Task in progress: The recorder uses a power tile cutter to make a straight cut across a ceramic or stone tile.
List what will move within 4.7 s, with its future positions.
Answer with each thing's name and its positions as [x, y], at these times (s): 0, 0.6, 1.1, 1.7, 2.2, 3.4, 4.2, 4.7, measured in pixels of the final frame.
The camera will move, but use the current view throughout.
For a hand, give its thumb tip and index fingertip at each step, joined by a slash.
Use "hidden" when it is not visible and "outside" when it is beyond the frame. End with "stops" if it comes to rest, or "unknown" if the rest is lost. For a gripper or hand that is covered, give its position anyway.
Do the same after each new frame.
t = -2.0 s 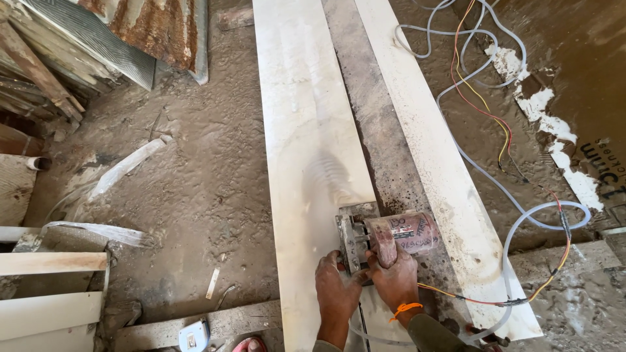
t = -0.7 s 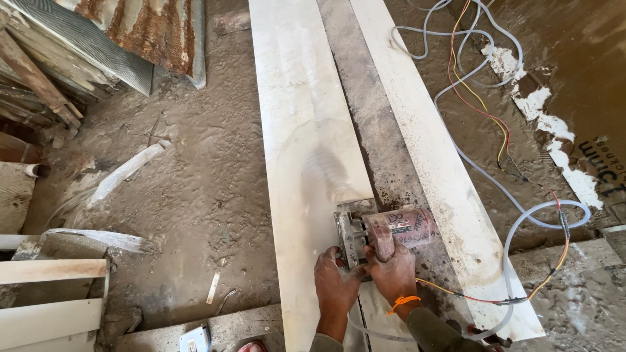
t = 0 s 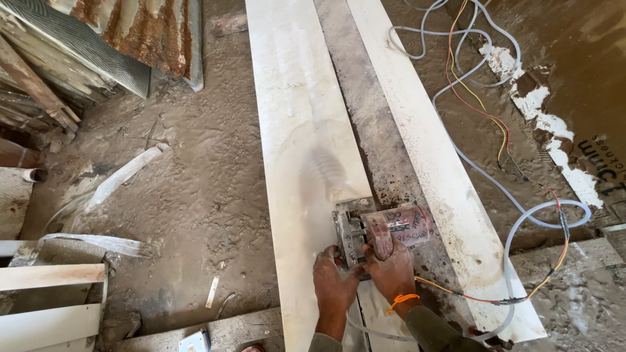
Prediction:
red power tile cutter: [380, 231] [381, 228] [381, 227] [380, 226] [379, 223] [378, 218] [377, 214] [377, 213]
left hand: [364, 268]/[336, 249] [363, 268]/[337, 249] [362, 266]/[337, 248] [362, 262]/[334, 243] [360, 261]/[334, 241] [361, 255]/[332, 236] stops
right hand: [365, 247]/[372, 244] [363, 246]/[370, 243] [364, 245]/[370, 242] [362, 242]/[370, 239] [363, 240]/[370, 235] [362, 233]/[368, 228] stops

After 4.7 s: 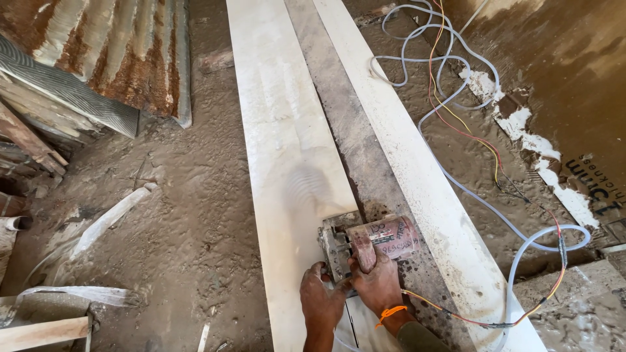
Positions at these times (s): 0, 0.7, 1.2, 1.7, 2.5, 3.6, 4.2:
red power tile cutter: [366, 242] [365, 241] [364, 241] [364, 239] [364, 236] [364, 231] [362, 229]
left hand: [349, 284]/[322, 265] [348, 282]/[325, 265] [349, 281]/[324, 263] [349, 280]/[323, 261] [350, 275]/[324, 257] [350, 271]/[325, 254] [349, 268]/[324, 253]
right hand: [351, 262]/[356, 258] [350, 261]/[355, 256] [351, 258]/[353, 255] [350, 258]/[354, 255] [351, 253]/[354, 249] [351, 249]/[353, 245] [350, 247]/[354, 243]

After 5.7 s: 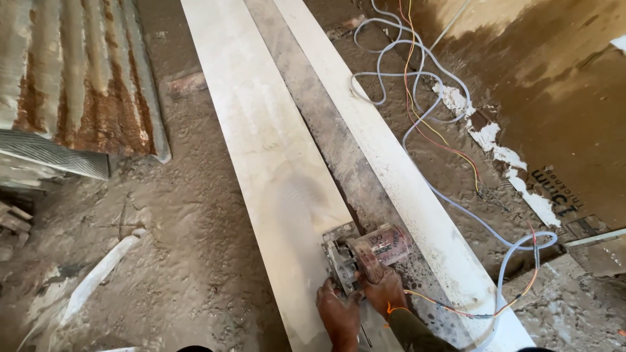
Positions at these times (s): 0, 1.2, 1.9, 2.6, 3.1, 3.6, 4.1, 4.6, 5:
left hand: [359, 296]/[332, 279] [357, 294]/[331, 280] [357, 292]/[331, 277] [357, 290]/[331, 276] [356, 288]/[332, 275] stops
right hand: [356, 276]/[366, 274] [355, 274]/[364, 273] [355, 271]/[363, 270] [354, 270]/[362, 268] [354, 268]/[362, 267] [353, 266]/[362, 265] stops

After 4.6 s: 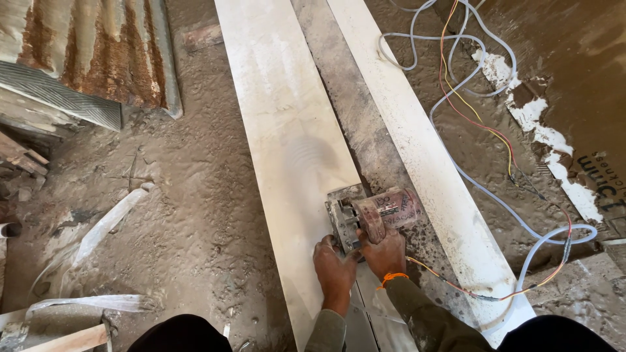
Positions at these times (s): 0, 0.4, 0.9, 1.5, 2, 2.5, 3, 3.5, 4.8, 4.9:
red power tile cutter: [370, 215] [370, 214] [370, 213] [369, 210] [368, 208] [368, 208] [368, 207] [367, 203] stops
left hand: [359, 252]/[334, 237] [358, 251]/[334, 238] [358, 250]/[335, 236] [357, 246]/[335, 234] [357, 245]/[335, 232] [357, 243]/[334, 231] [356, 241]/[332, 228] [356, 239]/[333, 227] [355, 234]/[333, 223] [355, 234]/[332, 223]
right hand: [358, 231]/[368, 233] [357, 230]/[368, 230] [357, 227]/[367, 225] [356, 225]/[366, 223] [356, 223]/[365, 220] [356, 222]/[365, 219] [356, 220]/[365, 217] [355, 218]/[365, 215] [353, 214]/[363, 209] [354, 214]/[363, 209]

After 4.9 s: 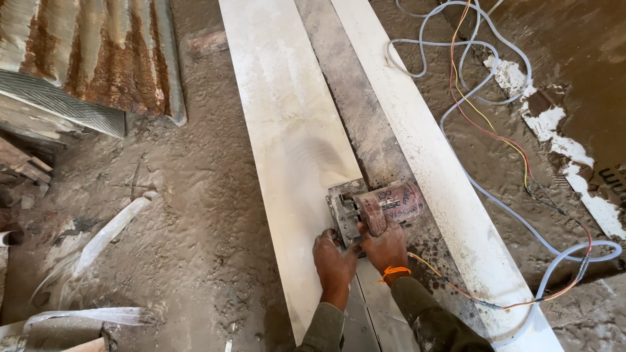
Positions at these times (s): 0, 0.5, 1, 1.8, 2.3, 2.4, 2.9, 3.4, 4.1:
red power tile cutter: [372, 208] [371, 208] [371, 207] [371, 209] [368, 202] [367, 201] [368, 204] [367, 199] [366, 197]
left hand: [359, 245]/[336, 233] [359, 244]/[338, 233] [359, 244]/[337, 232] [357, 245]/[330, 232] [359, 236]/[335, 227] [357, 235]/[333, 224] [356, 247]/[328, 226] [353, 238]/[329, 219] [355, 237]/[331, 217]
right hand: [358, 225]/[368, 220] [358, 222]/[368, 217] [357, 222]/[367, 217] [354, 228]/[372, 232] [356, 222]/[366, 225] [357, 222]/[365, 221] [357, 227]/[364, 217] stops

